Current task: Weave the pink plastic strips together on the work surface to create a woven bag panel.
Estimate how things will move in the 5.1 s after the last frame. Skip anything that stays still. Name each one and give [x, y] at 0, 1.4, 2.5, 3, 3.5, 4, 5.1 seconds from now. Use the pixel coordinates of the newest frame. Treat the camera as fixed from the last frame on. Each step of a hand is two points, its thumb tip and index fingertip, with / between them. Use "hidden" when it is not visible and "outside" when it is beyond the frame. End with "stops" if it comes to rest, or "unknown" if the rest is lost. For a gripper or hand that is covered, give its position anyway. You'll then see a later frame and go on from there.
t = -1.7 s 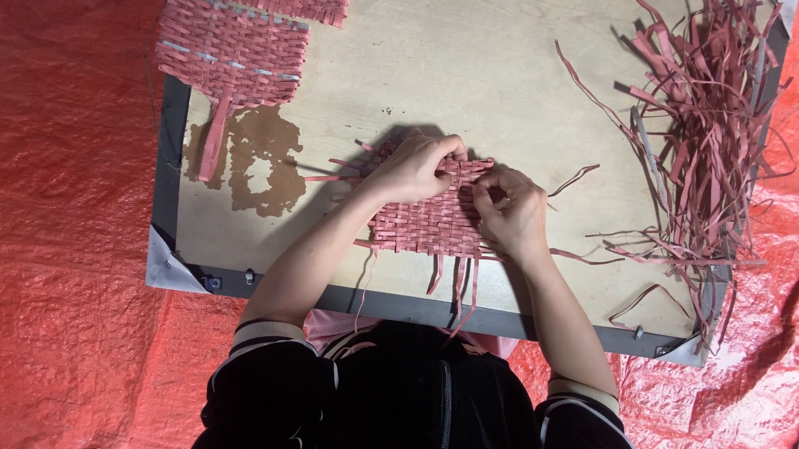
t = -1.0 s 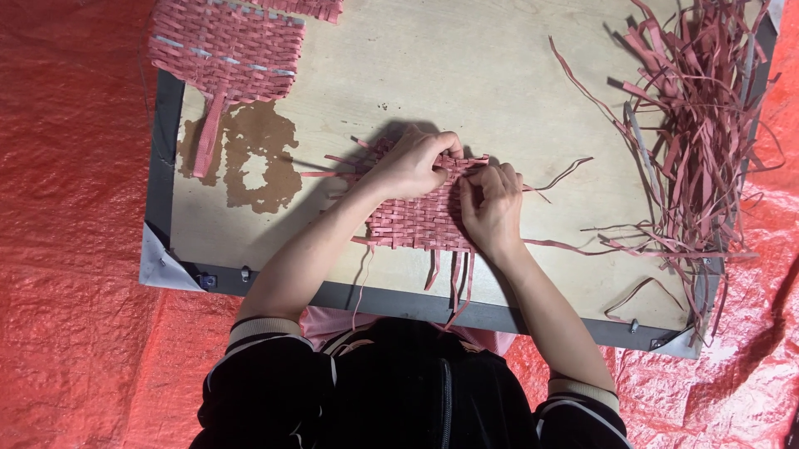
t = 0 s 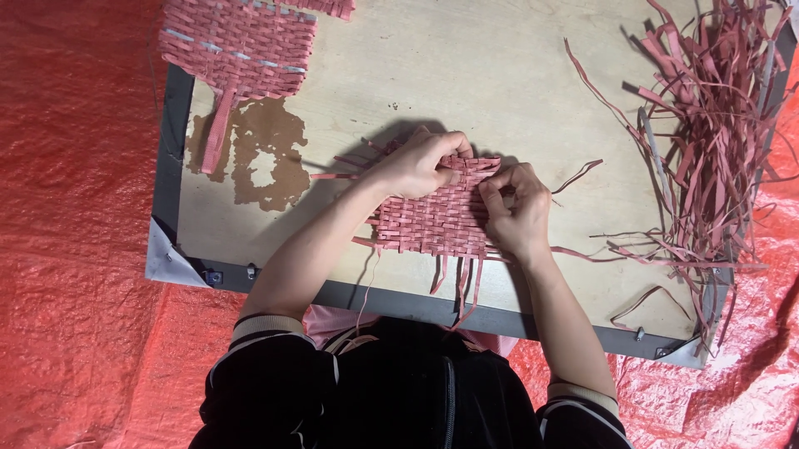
pink woven panel with loose strip ends: [432, 203] [433, 198] [444, 191] [439, 192] [445, 186] [517, 180] [451, 159]
left hand: [458, 180]/[469, 160] [456, 164]/[466, 156] [413, 164]/[400, 166] [423, 179]/[410, 178] [442, 162]/[436, 164] [319, 111]/[316, 98] [391, 159]/[416, 152]
right hand: [487, 184]/[491, 190] [504, 174]/[513, 160] [496, 174]/[502, 162] [478, 187]/[491, 158] [449, 175]/[447, 161] [580, 181]/[579, 172] [568, 194]/[549, 201]

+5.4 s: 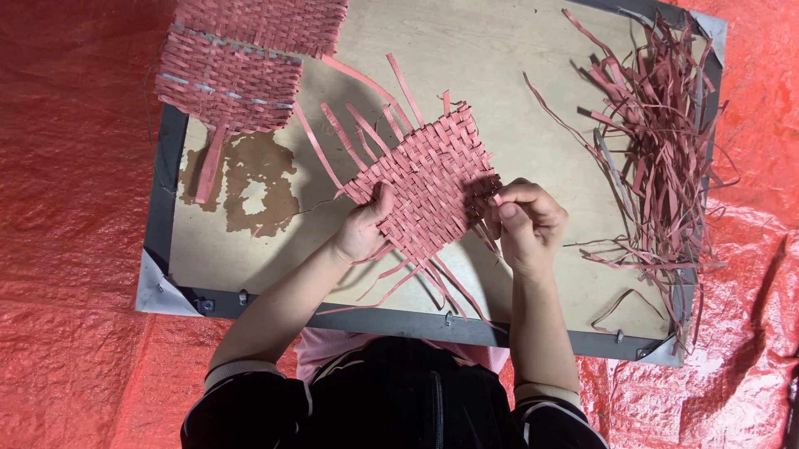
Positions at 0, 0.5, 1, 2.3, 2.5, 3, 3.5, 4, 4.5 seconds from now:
pink woven panel with loose strip ends: [423, 183] [421, 188] [425, 200] [425, 189] [421, 189] [420, 179] [418, 182] [420, 174] [423, 172]
left hand: [377, 194]/[399, 184] [376, 202]/[388, 189] [392, 223]/[401, 205] [395, 203]/[402, 174] [377, 220]/[384, 194] [377, 190]/[391, 171] [370, 182]/[389, 167] [383, 179]/[394, 155] [380, 174]/[400, 156]
right hand: [504, 207]/[498, 206] [482, 189]/[482, 199] [481, 191]/[486, 207] [482, 187]/[486, 190] [487, 180]/[485, 188] [481, 183]/[482, 184] [476, 187]/[479, 187] [469, 178]/[475, 175] [477, 179]/[480, 177]

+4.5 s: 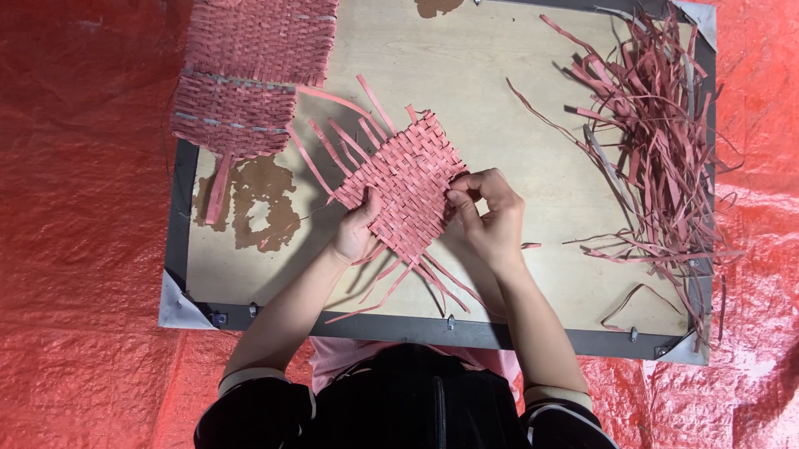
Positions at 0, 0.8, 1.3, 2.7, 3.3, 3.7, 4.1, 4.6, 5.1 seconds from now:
pink woven panel with loose strip ends: [404, 187] [421, 209] [423, 218] [402, 160] [404, 160] [401, 158] [420, 176] [436, 208] [449, 216]
left hand: [367, 192]/[387, 174] [392, 185]/[402, 183] [411, 220]/[408, 208] [372, 183]/[377, 164] [377, 189]/[379, 165] [369, 185]/[373, 162] [394, 214]/[403, 207] [381, 197]/[409, 173] [344, 214]/[390, 200]
right hand: [450, 190]/[453, 188] [444, 194]/[452, 196] [444, 184]/[448, 184] [455, 183]/[464, 173] [447, 177]/[461, 157] [455, 170]/[487, 133] [459, 185]/[451, 156] [471, 202]/[467, 207] [448, 204]/[461, 214]

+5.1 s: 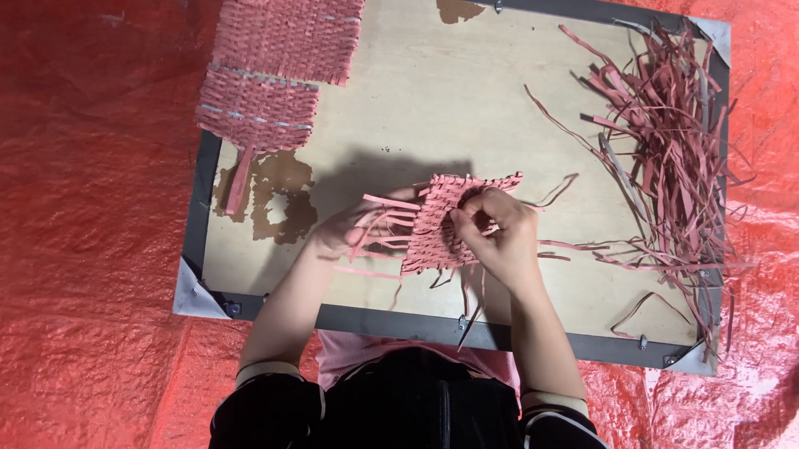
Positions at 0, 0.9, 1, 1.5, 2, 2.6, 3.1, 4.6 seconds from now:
left hand: [349, 217]/[395, 205] [413, 232]/[416, 211] [419, 231]/[422, 210] [425, 227]/[427, 207] [428, 224]/[429, 202] [428, 223]/[429, 201] [429, 214]/[429, 193] [425, 206]/[433, 193]
right hand: [453, 211]/[465, 222] [446, 205]/[445, 217] [441, 208]/[445, 215] [450, 199]/[450, 210] [452, 207]/[459, 210] [448, 216]/[458, 219] [447, 206]/[455, 209] [446, 206]/[452, 205]

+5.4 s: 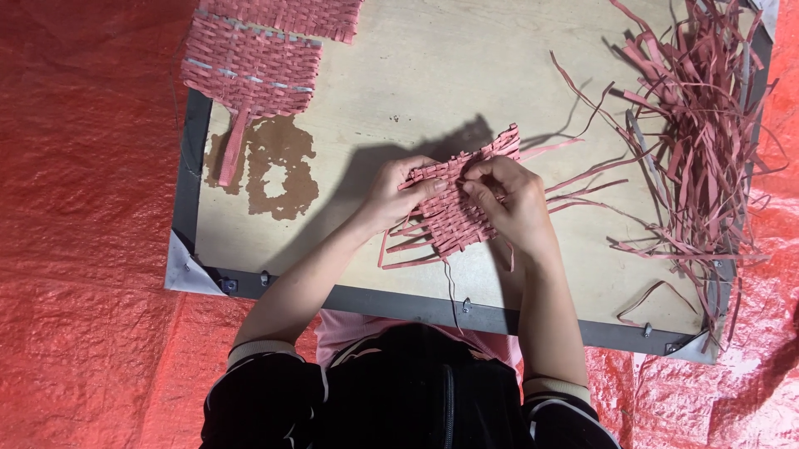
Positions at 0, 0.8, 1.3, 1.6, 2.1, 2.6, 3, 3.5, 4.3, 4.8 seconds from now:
pink woven panel with loose strip ends: [462, 196] [467, 189] [465, 192] [465, 192] [462, 195] [459, 191] [462, 191] [457, 193] [446, 210] [450, 205]
left hand: [442, 181]/[445, 168] [446, 176]/[448, 170] [446, 181]/[446, 177] [433, 174]/[434, 172] [435, 169]/[438, 170] [430, 176]/[434, 165] [427, 172]/[430, 159] [417, 172]/[422, 157] [418, 181]/[428, 168] [387, 125]/[400, 104]
right hand: [464, 186]/[468, 178] [462, 174]/[467, 175] [462, 182]/[468, 185] [453, 184]/[458, 184] [455, 178]/[458, 179] [458, 170]/[468, 166] [454, 170]/[461, 169] [522, 151]/[517, 137] [485, 198]/[488, 170] [492, 195]/[502, 173]

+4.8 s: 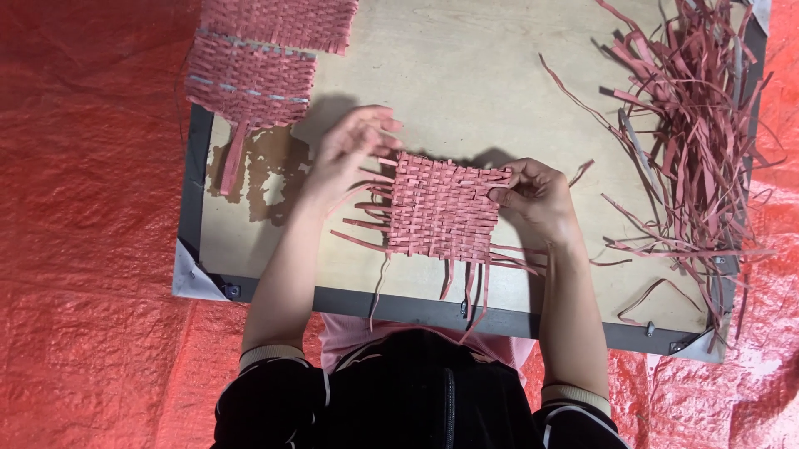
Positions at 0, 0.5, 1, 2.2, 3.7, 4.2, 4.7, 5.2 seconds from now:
pink woven panel with loose strip ends: [444, 207] [450, 202] [449, 206] [465, 195] [465, 213] [470, 214] stops
left hand: [376, 131]/[389, 110] [415, 172]/[418, 172] [422, 176]/[413, 173] [400, 158]/[370, 116] [436, 203]/[436, 198] stops
right hand: [485, 196]/[495, 174] [489, 191]/[502, 178] [494, 189]/[499, 175] [527, 184]/[534, 162] [457, 195]/[461, 199] [457, 199]/[462, 197] [458, 192]/[464, 193] [459, 193]/[461, 191]

